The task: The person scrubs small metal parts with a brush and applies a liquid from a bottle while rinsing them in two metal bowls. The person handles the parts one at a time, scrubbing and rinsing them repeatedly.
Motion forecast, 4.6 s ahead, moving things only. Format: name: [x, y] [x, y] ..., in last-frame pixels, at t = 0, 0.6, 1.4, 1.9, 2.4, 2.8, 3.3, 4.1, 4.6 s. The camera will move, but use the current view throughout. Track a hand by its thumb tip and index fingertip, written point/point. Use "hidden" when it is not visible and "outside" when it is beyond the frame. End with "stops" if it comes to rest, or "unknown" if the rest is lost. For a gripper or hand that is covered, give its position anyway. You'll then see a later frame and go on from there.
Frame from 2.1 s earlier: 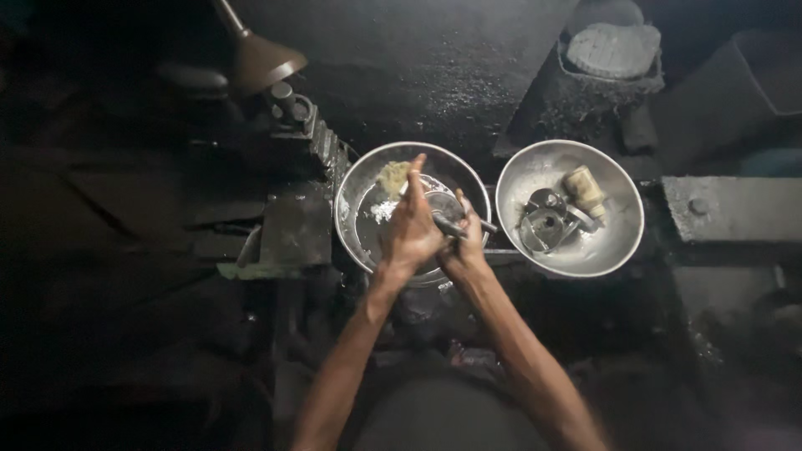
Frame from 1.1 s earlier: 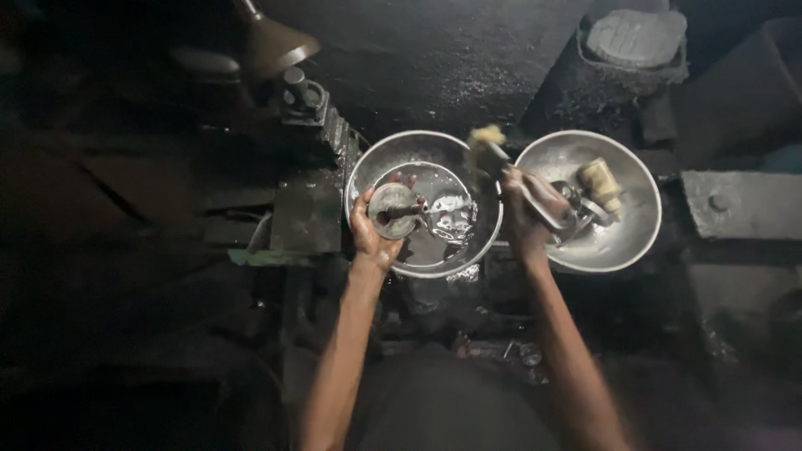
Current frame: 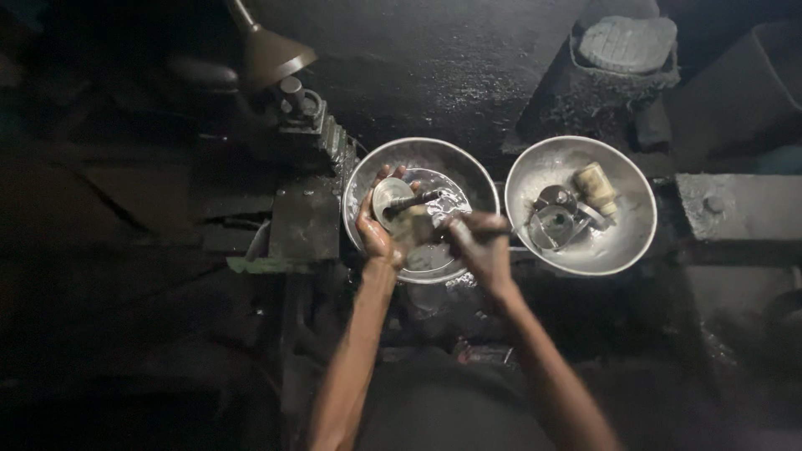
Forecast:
paintbrush with dark handle and yellowish bristles: [449, 229] [480, 177] [463, 211] [461, 231] [408, 171] stops
yellowish squeeze bottle: [597, 189] [597, 189] [597, 189] [597, 189] [594, 188] [607, 155] [481, 138] [501, 145] [529, 154]
metal disc with shaft and hub: [395, 204] [399, 215] [402, 226] [404, 231] [405, 234] [406, 229] [416, 227] stops
left hand: [371, 191]/[386, 164] [364, 193]/[396, 169] [420, 233]/[402, 215] [378, 206]/[395, 208] [385, 213]/[408, 193] [384, 203]/[413, 186] [389, 200]/[423, 191] [377, 196]/[422, 183] [382, 191]/[425, 177]
right hand: [452, 216]/[447, 217] [475, 171]/[469, 173] [468, 188]/[463, 193] [473, 208]/[474, 211] [587, 173]/[603, 170] [584, 163]/[615, 150] [441, 163]/[467, 131] [467, 165]/[490, 132] [496, 171]/[533, 135]

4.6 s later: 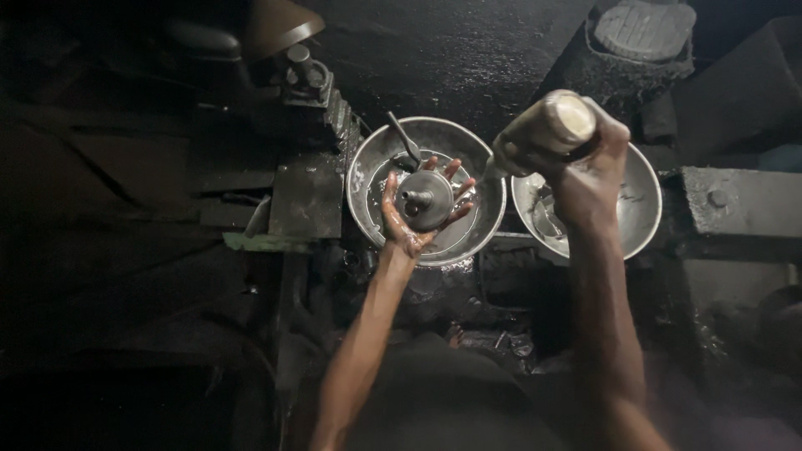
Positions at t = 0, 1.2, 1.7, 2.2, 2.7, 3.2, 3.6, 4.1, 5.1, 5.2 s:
yellowish squeeze bottle: [544, 133] [547, 139] [555, 136] [540, 153] [540, 156] [547, 155] [701, 185] [762, 238] [616, 237] [605, 237]
metal disc with shaft and hub: [424, 200] [420, 195] [415, 192] [423, 187] [426, 193] [426, 194] [482, 194] [575, 225] [553, 213] [553, 213]
smaller metal disc with shaft and dark rim: [567, 192] [567, 192] [567, 192] [567, 192] [567, 192] [567, 192] [567, 192] [567, 192] [520, 125] [449, 142]
left hand: [389, 169]/[433, 156] [386, 176]/[423, 161] [386, 181]/[424, 164] [394, 180]/[419, 173] [399, 185]/[425, 176] [384, 185]/[420, 179] [480, 183]/[466, 170] [556, 236]/[569, 204] [498, 119]/[505, 108] [427, 136]/[438, 127]
right hand: [508, 150]/[550, 113] [518, 158]/[610, 108] [524, 159]/[613, 113] [497, 166]/[545, 124] [499, 166]/[532, 142] [512, 163]/[543, 139] [659, 187]/[741, 165] [732, 235]/[770, 231] [599, 184]/[637, 168] [546, 162]/[560, 147]

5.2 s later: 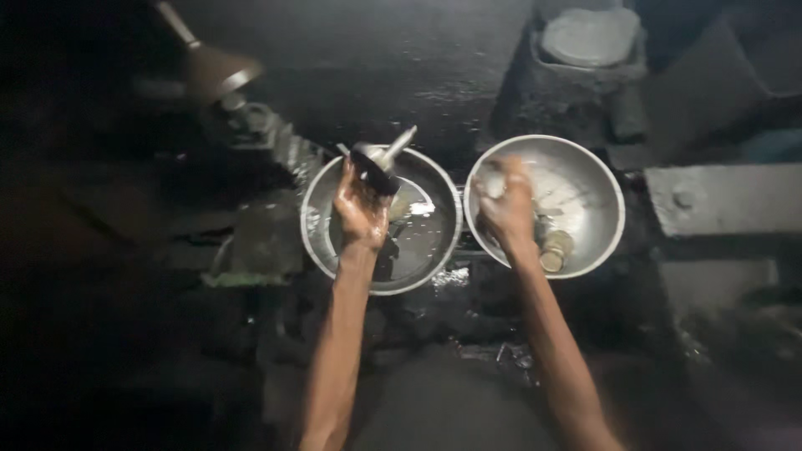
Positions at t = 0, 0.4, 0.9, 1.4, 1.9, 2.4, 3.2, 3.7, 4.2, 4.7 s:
paintbrush with dark handle and yellowish bristles: [391, 200] [374, 181] [468, 140] [458, 169] [365, 204] [375, 200] [372, 232] [385, 207] [351, 256] [385, 184]
smaller metal disc with shaft and dark rim: [375, 169] [315, 226] [326, 218] [328, 217] [361, 225] [359, 226] [325, 211] [332, 220] [348, 220] [358, 234]
left hand: [349, 166]/[361, 155] [275, 215]/[315, 197] [294, 203]/[331, 190] [294, 200]/[332, 184] [340, 199]/[364, 195] [336, 198]/[370, 194] [292, 204]/[315, 175] [304, 202]/[334, 179] [318, 205]/[348, 179] [331, 211]/[365, 203]
right hand: [476, 179]/[490, 161] [374, 188]/[389, 173] [496, 131]/[488, 131] [478, 154]/[475, 154] [387, 188]/[386, 186] [386, 180]/[391, 182] [380, 223]/[384, 220] [389, 204]/[392, 206] [372, 254]/[365, 245] [391, 181]/[396, 176]

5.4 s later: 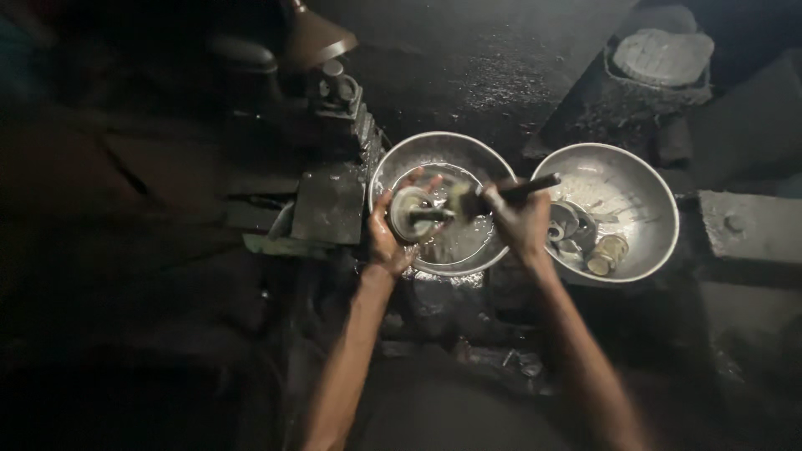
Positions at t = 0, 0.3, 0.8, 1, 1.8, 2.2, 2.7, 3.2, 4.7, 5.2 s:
paintbrush with dark handle and yellowish bristles: [496, 195] [481, 202] [514, 193] [522, 183] [488, 193] [489, 238] [626, 204] [623, 193] [539, 218] [525, 220]
smaller metal disc with shaft and dark rim: [414, 214] [413, 211] [424, 228] [429, 224] [430, 219] [430, 229] stops
left hand: [388, 190]/[420, 172] [387, 192]/[414, 175] [441, 240]/[432, 221] [446, 235]/[433, 219] [410, 212]/[410, 201] [406, 218]/[420, 211] [404, 213]/[422, 195] [400, 201]/[432, 192] [395, 199]/[433, 193] [392, 201]/[435, 192]
right hand: [484, 187]/[483, 190] [480, 190]/[483, 188] [495, 182]/[496, 189] [497, 188]/[498, 190] [475, 191]/[472, 185] [493, 230]/[490, 232] [616, 194]/[639, 196] [598, 187]/[604, 186] [502, 212]/[500, 211] [482, 224]/[483, 225]

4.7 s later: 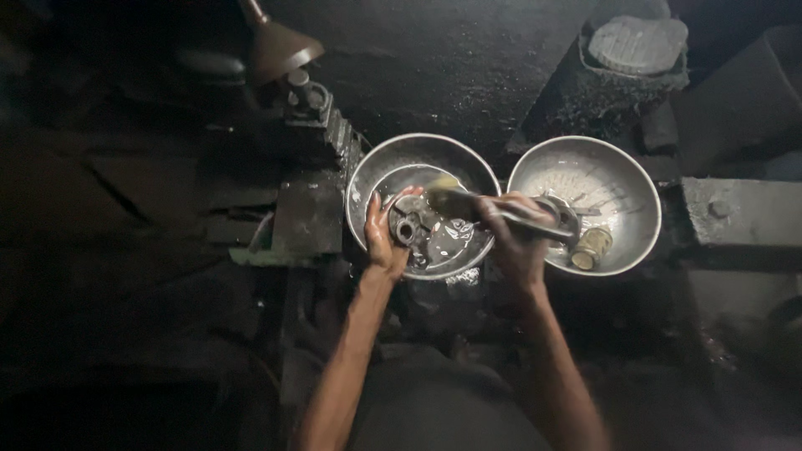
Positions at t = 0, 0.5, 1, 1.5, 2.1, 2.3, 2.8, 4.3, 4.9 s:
paintbrush with dark handle and yellowish bristles: [491, 212] [480, 214] [468, 217] [458, 192] stops
yellowish squeeze bottle: [590, 247] [590, 247] [590, 247] [590, 247] [611, 216] [554, 170] [529, 168] [491, 185] [511, 179]
smaller metal disc with shaft and dark rim: [411, 219] [411, 222] [416, 223] [400, 226] [413, 226] [420, 224] [425, 223] [433, 222] [421, 228]
left hand: [372, 198]/[412, 188] [369, 200]/[413, 188] [377, 204]/[404, 196] [392, 214]/[389, 203] [390, 203]/[403, 201] [392, 204]/[412, 200] [394, 199]/[422, 197] [413, 193]/[436, 202] [391, 192]/[435, 197]
right hand: [476, 203]/[475, 202] [457, 217]/[459, 218] [451, 218]/[453, 215] [537, 196]/[540, 182] [590, 230]/[614, 202] [548, 189]/[584, 165] [529, 174]/[584, 144] [512, 180]/[500, 172] [489, 194]/[512, 160]

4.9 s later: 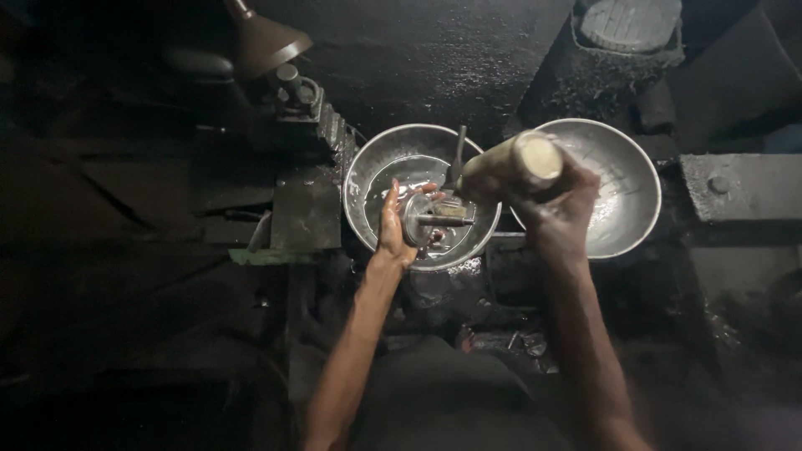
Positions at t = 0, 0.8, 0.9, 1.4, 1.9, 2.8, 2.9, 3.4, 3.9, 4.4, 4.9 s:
paintbrush with dark handle and yellowish bristles: [456, 169] [456, 169] [456, 169] [456, 169] [456, 169] [456, 169] [456, 169] [456, 169] [456, 169] [450, 178] [505, 137]
yellowish squeeze bottle: [511, 167] [553, 173] [567, 167] [765, 190] [738, 214] [602, 189] stops
smaller metal disc with shaft and dark rim: [420, 219] [413, 218] [413, 218] [491, 210] [539, 183] [543, 183] [543, 183] [543, 183] [543, 183] [543, 183] hidden
grey metal disc with shaft: [568, 220] [568, 220] [568, 220] [568, 220] [568, 220] [572, 227] [570, 228] [591, 218] [454, 210] [375, 201] [385, 195]
left hand: [389, 183]/[434, 188] [381, 190]/[417, 190] [381, 191]/[416, 192] [502, 185]/[511, 175] [562, 175]/[551, 149] [510, 187]/[517, 182] [517, 186]/[523, 182] [505, 203]/[513, 193] [425, 180]/[470, 169] [341, 180]/[379, 163] [355, 173]/[389, 163]
right hand: [488, 182]/[511, 147] [540, 192]/[569, 166] [543, 187]/[572, 164] [724, 203]/[795, 188] [691, 218]/[721, 210] [567, 221]/[575, 219] [568, 217]/[579, 215] [570, 213]/[578, 196] [496, 227]/[500, 221] [439, 176]/[453, 170] [506, 122]/[501, 126]

